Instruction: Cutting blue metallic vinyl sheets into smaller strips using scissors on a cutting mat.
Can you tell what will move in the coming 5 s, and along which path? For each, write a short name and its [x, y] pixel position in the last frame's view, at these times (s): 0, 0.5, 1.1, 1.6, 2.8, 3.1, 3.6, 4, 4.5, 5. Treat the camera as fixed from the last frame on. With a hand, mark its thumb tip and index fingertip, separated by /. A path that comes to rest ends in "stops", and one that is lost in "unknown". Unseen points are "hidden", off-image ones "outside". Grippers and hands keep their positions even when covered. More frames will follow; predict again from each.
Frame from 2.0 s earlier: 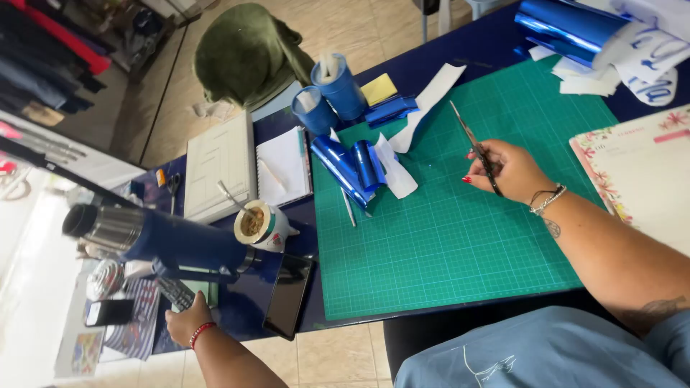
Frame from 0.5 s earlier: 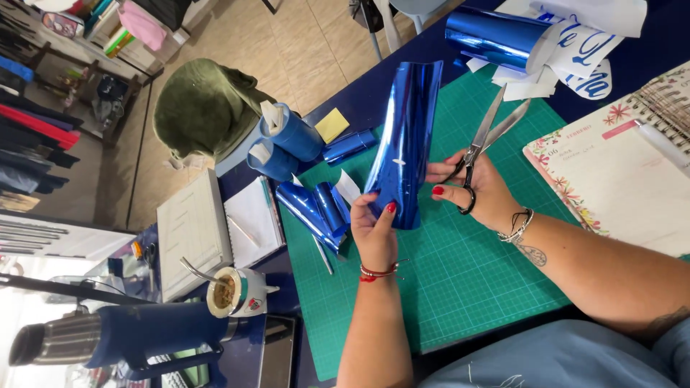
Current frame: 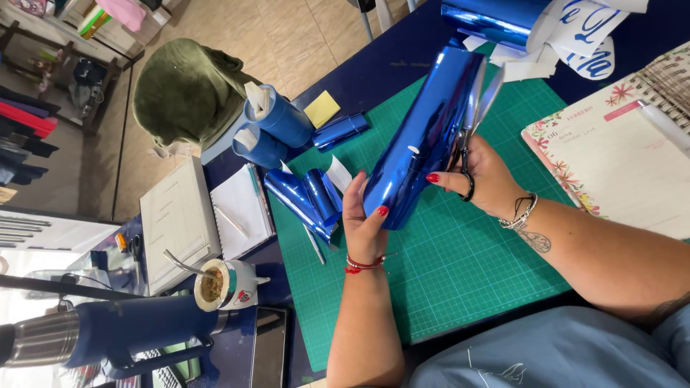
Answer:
black-handled scissors: [466, 138] [430, 168] [415, 219] [420, 212] [421, 199] [427, 192] [431, 196] [438, 203] [439, 209] [419, 184]
narrow blue metallic vinyl sheet: [424, 138] [401, 176] [344, 177] [355, 176] [355, 177] [373, 181] [381, 193] [387, 204] [389, 218] [377, 162]
left hand: [386, 208]/[360, 176] [400, 223]/[385, 183] [347, 206]/[311, 180] [361, 208]/[324, 179] [366, 213]/[327, 177] [376, 215]/[351, 174] [384, 228]/[364, 178] [383, 221]/[372, 184] [386, 239]/[358, 171] [365, 220]/[364, 202]
right hand: [431, 179]/[447, 153] [415, 208]/[414, 175] [434, 267]/[401, 222] [426, 244]/[403, 214] [435, 237]/[428, 219] [442, 227]/[431, 215] [449, 227]/[437, 216] [461, 232]/[448, 222] [462, 239]/[448, 227] [416, 224]/[417, 205]

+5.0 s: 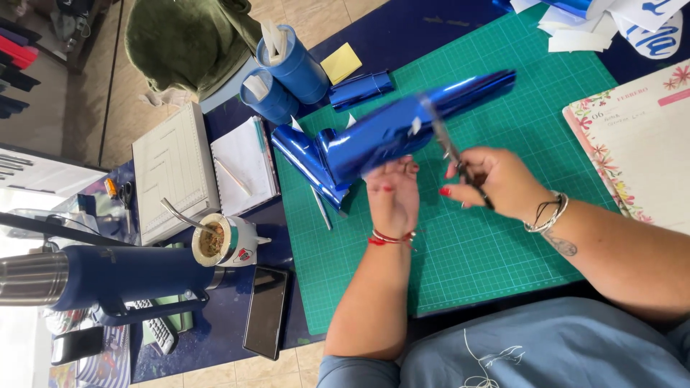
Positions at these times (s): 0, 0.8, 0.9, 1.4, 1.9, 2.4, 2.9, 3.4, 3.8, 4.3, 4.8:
black-handled scissors: [453, 153] [442, 179] [441, 178] [439, 183] [442, 180] [444, 178] [445, 177] [450, 173] [455, 175] [457, 164] [454, 182]
narrow blue metallic vinyl sheet: [410, 124] [369, 155] [366, 155] [384, 159] [393, 162] [400, 163] [408, 168] [413, 168] [424, 171] [428, 163] [435, 194]
left hand: [389, 187]/[390, 167] [400, 163]/[388, 149] [397, 163]/[384, 148] [415, 178]/[406, 166] [431, 179]/[421, 165] [382, 155]/[379, 154] [385, 164]/[387, 158] [389, 168]/[388, 157] [404, 173]/[400, 154] [408, 165]/[390, 155] [422, 188]/[416, 182]
right hand: [444, 197]/[446, 176] [451, 225]/[446, 195] [452, 225]/[449, 197] [451, 228]/[448, 201] [448, 219]/[447, 197] [447, 216]/[445, 194] [452, 220]/[442, 198] [456, 215]/[444, 187] [452, 219]/[436, 186] [462, 212]/[447, 177] [484, 213]/[463, 185]

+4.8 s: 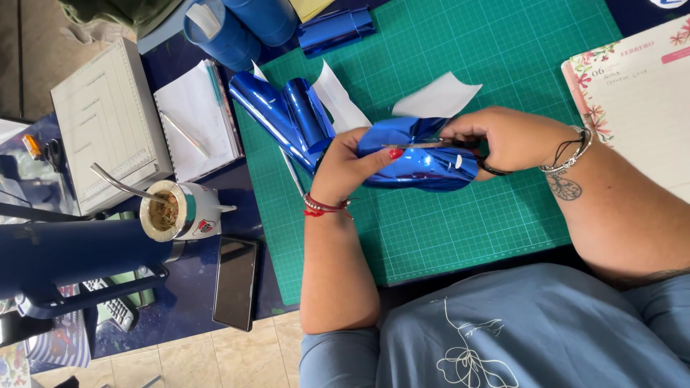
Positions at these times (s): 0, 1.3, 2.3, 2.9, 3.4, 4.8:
black-handled scissors: [440, 143] [409, 113] [505, 38] [542, 28] [583, 36] [500, 63]
narrow blue metallic vinyl sheet: [418, 156] [439, 128] [311, 106] stops
white-backed blue vinyl offcut: [437, 99] [437, 99] [437, 99] outside outside outside
large blue metallic vinyl sheet: hidden hidden hidden hidden outside [419, 60]
left hand: [408, 151]/[400, 144] [414, 127]/[410, 134] [453, 158]/[453, 121] [357, 27]/outside outside [346, 150]/[382, 100]
right hand: [470, 178]/[449, 147] [440, 167]/[454, 156] [480, 85]/[490, 56] [491, 73]/[509, 51] [523, 74]/[543, 49] [450, 145]/[461, 83]

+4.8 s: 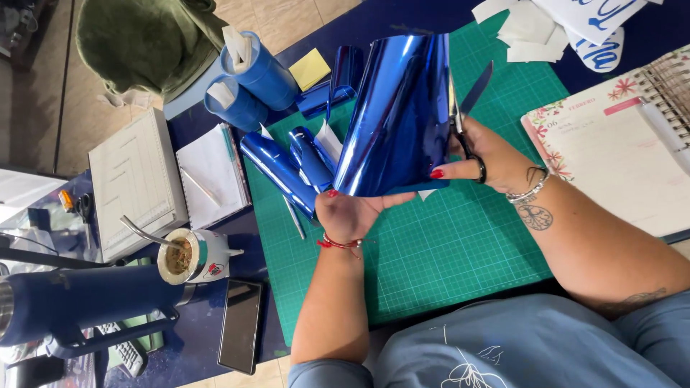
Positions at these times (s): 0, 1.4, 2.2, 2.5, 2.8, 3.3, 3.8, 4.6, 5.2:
black-handled scissors: [458, 119] [489, 90] [417, 184] [415, 183] [415, 184] [420, 178] [425, 171] [432, 161] [432, 150]
large blue metallic vinyl sheet: [397, 116] [387, 133] [355, 121] [345, 121] [343, 126] [374, 129] [373, 139] [396, 133] [393, 132]
left hand: [338, 192]/[367, 150] [352, 175]/[330, 150] [343, 175]/[304, 162] [336, 189]/[289, 180] [336, 193]/[285, 185] [357, 193]/[312, 177] [363, 186]/[320, 169] [366, 181]/[334, 149] [371, 183]/[337, 151]
right hand: [425, 185]/[430, 134] [456, 134]/[488, 99] [436, 233]/[410, 202] [425, 239]/[414, 205] [420, 234]/[418, 207] [418, 224]/[417, 200] [426, 208]/[422, 193] [437, 203]/[423, 179] [433, 197]/[430, 174]

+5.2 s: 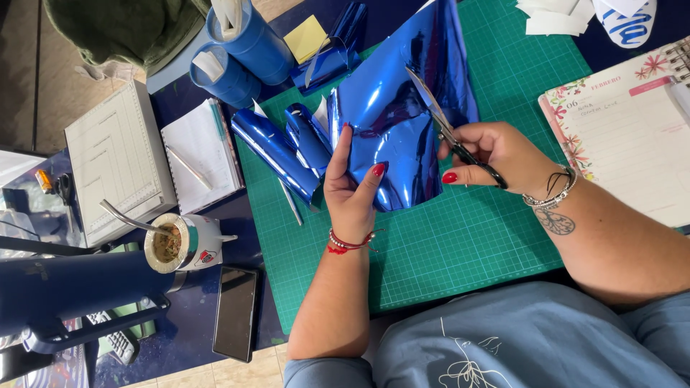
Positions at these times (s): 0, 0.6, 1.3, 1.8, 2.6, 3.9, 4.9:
black-handled scissors: [445, 129] [462, 147] [453, 164] [451, 166] [447, 171] [497, 113] [484, 115]
large blue metallic vinyl sheet: [402, 108] [400, 128] [393, 165] [393, 177] [414, 189] [446, 72] [446, 72]
small curled blue vinyl piece: hidden hidden hidden hidden hidden [371, 144] [408, 180]
left hand: [377, 165]/[340, 129] [365, 177]/[348, 133] [375, 193]/[357, 193] [384, 198]/[365, 197] [401, 222]/[391, 215] [374, 159]/[356, 144] [406, 193]/[404, 178]
right hand: [444, 180]/[441, 156] [478, 194]/[467, 178] [484, 211]/[454, 187] [476, 211]/[462, 194] [476, 207]/[456, 195] [437, 150]/[468, 121] [446, 155]/[462, 113]

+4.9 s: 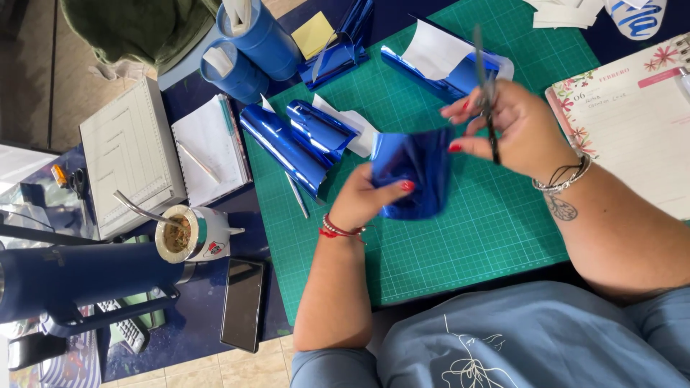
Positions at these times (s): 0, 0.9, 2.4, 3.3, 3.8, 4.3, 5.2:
black-handled scissors: [487, 108] [438, 170] [440, 168] [437, 150] [438, 156] [437, 158] [485, 81]
small curled blue vinyl piece: [412, 175] [358, 137] [391, 183] [366, 136] [365, 140] [372, 148] [341, 143]
left hand: [410, 187]/[408, 173] [354, 154]/[345, 145] [400, 193]/[397, 176] [368, 155]/[336, 140] [366, 149]/[329, 128] [381, 158]/[341, 120] [339, 141]/[298, 124]
right hand: [449, 148]/[465, 106] [456, 231]/[433, 196] [463, 218]/[452, 190] [448, 200]/[447, 173] [447, 205]/[443, 181] [454, 207]/[440, 180] [452, 128]/[466, 106]

